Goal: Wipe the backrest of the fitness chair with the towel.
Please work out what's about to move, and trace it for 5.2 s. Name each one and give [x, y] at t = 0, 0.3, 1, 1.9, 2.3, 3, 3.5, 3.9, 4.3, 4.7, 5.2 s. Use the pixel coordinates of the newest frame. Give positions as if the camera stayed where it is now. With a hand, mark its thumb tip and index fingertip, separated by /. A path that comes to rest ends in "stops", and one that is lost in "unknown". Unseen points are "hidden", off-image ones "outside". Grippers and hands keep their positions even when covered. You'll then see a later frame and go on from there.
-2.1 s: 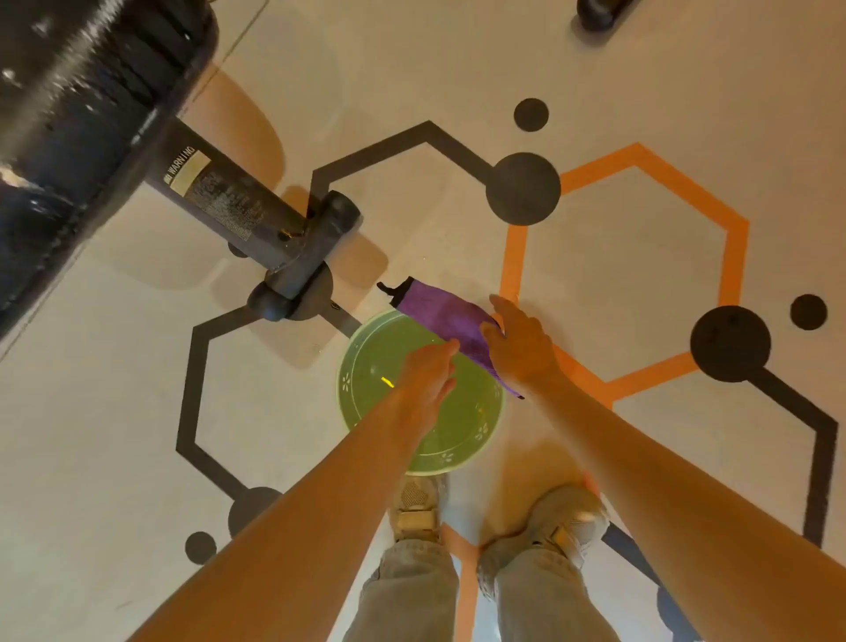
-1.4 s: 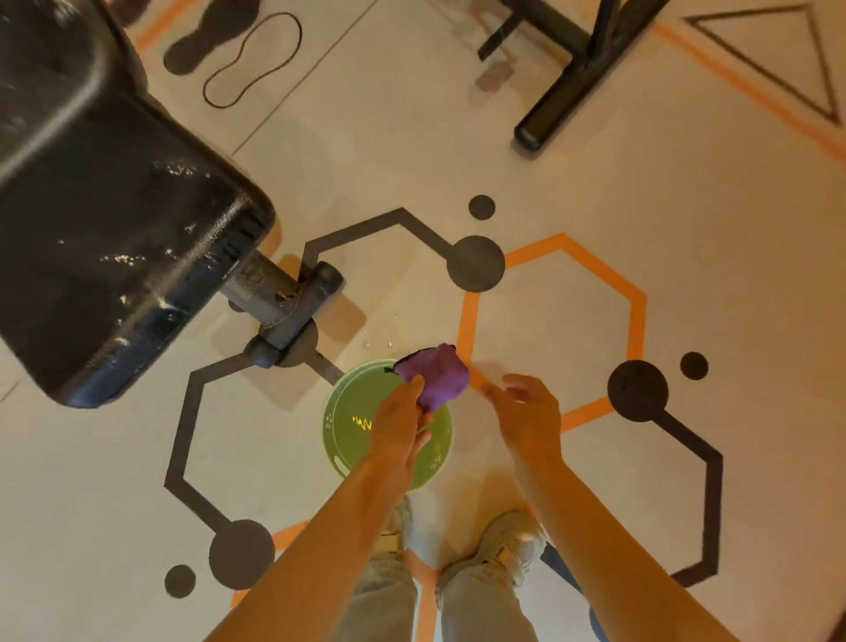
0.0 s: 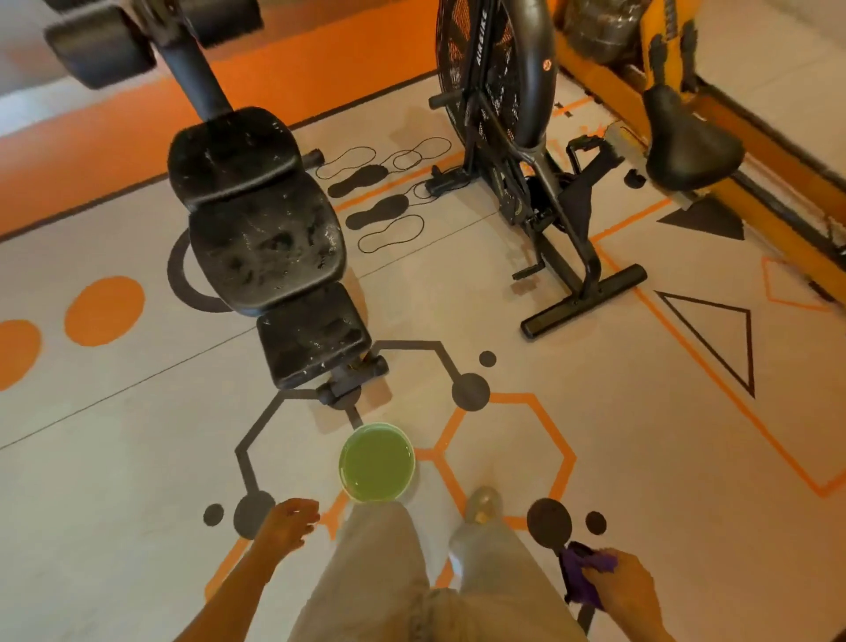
purple towel: [583, 573] [585, 443] hidden [395, 100] [317, 84] [262, 103] [251, 115] [254, 119] [252, 120] [250, 123] [234, 113]
right hand: [587, 570]/[586, 572] [591, 444]/[588, 440] unknown

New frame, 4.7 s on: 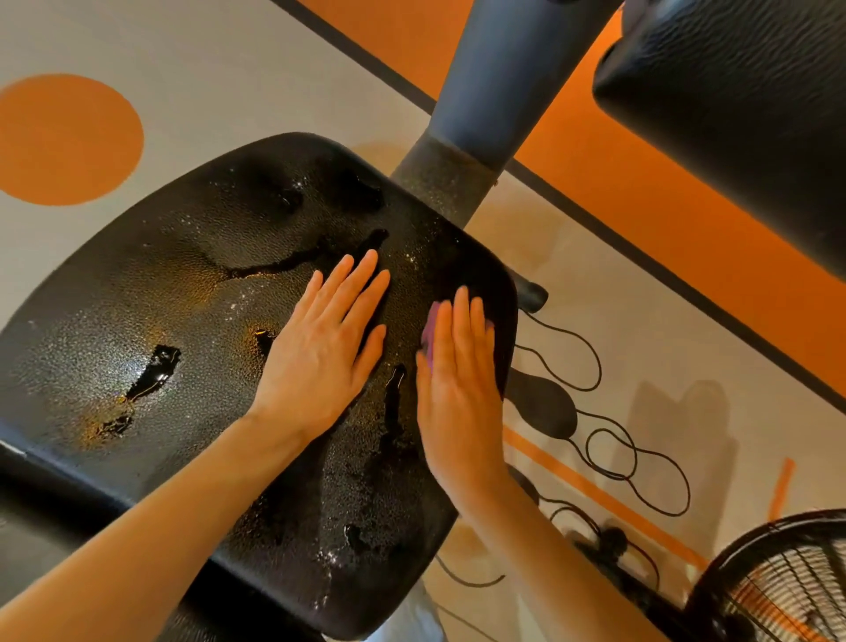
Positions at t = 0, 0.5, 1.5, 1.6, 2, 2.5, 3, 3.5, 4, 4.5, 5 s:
purple towel: [438, 331] [459, 240] [398, 264] [445, 203] [428, 201] [346, 271] [370, 189] [321, 157] [345, 186] [342, 207] [257, 149]
left hand: [384, 326]/[381, 269] [381, 324]/[383, 268] [296, 299]/[285, 243] [295, 300]/[283, 244] [295, 300]/[284, 243] [296, 302]/[283, 243] [294, 299]/[281, 239] [241, 294]/[209, 239] stops
right hand: [429, 351]/[448, 303] [453, 251]/[480, 216] [395, 284]/[415, 240] [441, 206]/[464, 187] [422, 206]/[446, 184] [341, 298]/[352, 243] [369, 205]/[379, 170] [308, 170]/[312, 122] [346, 206]/[332, 152] [344, 225]/[326, 170] [251, 163]/[244, 118]

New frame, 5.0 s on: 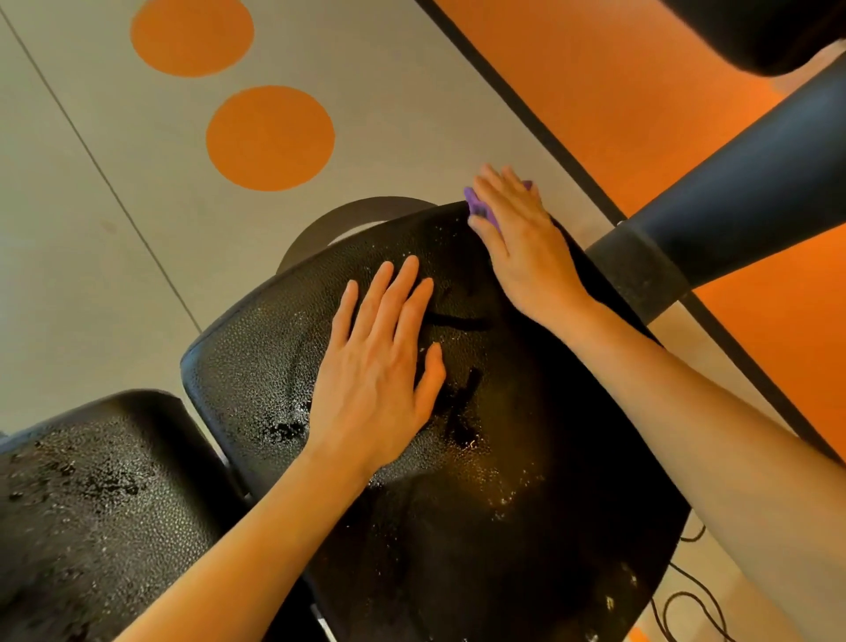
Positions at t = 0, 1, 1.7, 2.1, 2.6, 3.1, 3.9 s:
purple towel: [484, 206] [492, 318] [431, 258] [416, 260] [442, 353] [374, 278] [347, 292]
left hand: [436, 340]/[421, 276] [435, 341]/[422, 277] [339, 383]/[307, 315] stops
right hand: [477, 218]/[482, 175] [485, 352]/[476, 290] [411, 286]/[419, 228] [404, 291]/[405, 232] [427, 394]/[423, 328] [365, 306]/[359, 249] [347, 324]/[334, 268]

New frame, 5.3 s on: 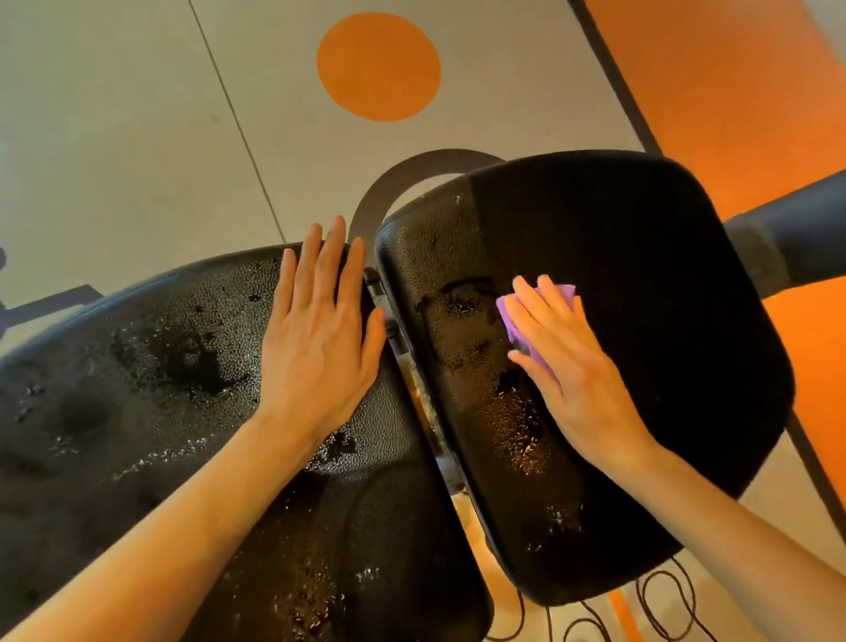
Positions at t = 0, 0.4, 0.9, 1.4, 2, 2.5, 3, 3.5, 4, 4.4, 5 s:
purple towel: [526, 319] [507, 318] [464, 256] [406, 216] [451, 351] [412, 261] [424, 296] [424, 293] [408, 190] [398, 210] [402, 202]
left hand: [380, 300]/[351, 235] [380, 314]/[348, 242] [379, 315]/[349, 242] [379, 326]/[350, 250] [373, 339]/[346, 261] [375, 340]/[348, 262] [375, 340]/[348, 262] [376, 339]/[351, 260] [372, 249]/[332, 191] [378, 259]/[341, 212] [389, 269]/[380, 220]
right hand: [511, 354]/[508, 293] [497, 354]/[492, 292] [451, 284]/[449, 232] [399, 246]/[394, 192] [443, 384]/[420, 337] [410, 298]/[395, 247] [423, 334]/[406, 283] [421, 318]/[416, 263] [404, 215]/[390, 163] [383, 222]/[383, 219] [403, 200]/[400, 204]

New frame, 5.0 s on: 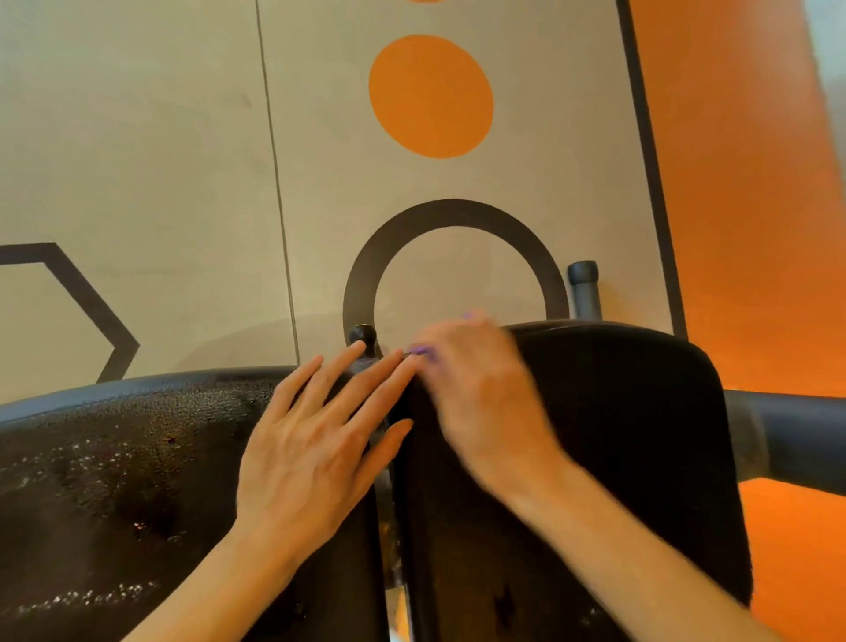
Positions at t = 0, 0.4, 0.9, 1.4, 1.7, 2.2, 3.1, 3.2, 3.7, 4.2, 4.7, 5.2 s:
purple towel: [428, 348] [425, 356] [578, 317] [516, 311] [662, 325] [599, 311] [592, 536] [544, 552] outside outside [453, 613] outside
left hand: [396, 420]/[400, 358] [400, 430]/[396, 357] [398, 427]/[399, 354] [412, 424]/[414, 356] [414, 424]/[416, 356] [413, 426]/[415, 356] [435, 613]/[458, 526] [431, 632]/[451, 540] outside/[385, 571] outside/[381, 567] outside/[384, 568] outside/[442, 634]
right hand: [430, 354]/[425, 343] [412, 372]/[404, 351] [567, 323]/[555, 309] [521, 309]/[513, 322] [672, 312]/[648, 326] [606, 307]/[588, 310] [594, 555]/[584, 496] [545, 571]/[541, 503] outside outside/[462, 608] outside/[439, 591] outside

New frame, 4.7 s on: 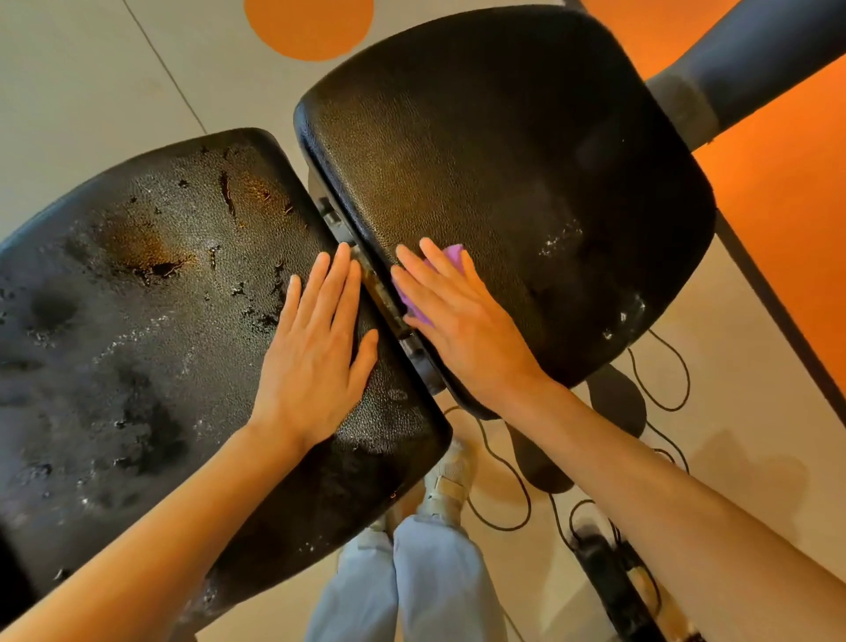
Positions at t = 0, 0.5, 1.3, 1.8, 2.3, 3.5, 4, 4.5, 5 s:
purple towel: [428, 283] [512, 378] [540, 356] [533, 258] [575, 204] [547, 339] [578, 334] [625, 302] [516, 386]
left hand: [374, 329]/[353, 263] [438, 358]/[418, 288] [470, 375]/[420, 293] [470, 376]/[429, 295] [473, 385]/[464, 316] [472, 389]/[460, 318] [473, 394]/[465, 318] [470, 391]/[463, 320] [466, 388]/[462, 318]
right hand: [428, 316]/[409, 269] [505, 412]/[486, 354] [520, 382]/[513, 334] [526, 265]/[528, 224] [563, 213]/[571, 181] [524, 350]/[546, 310] [561, 341]/[580, 301] [612, 309]/[630, 280] [491, 382]/[519, 351]

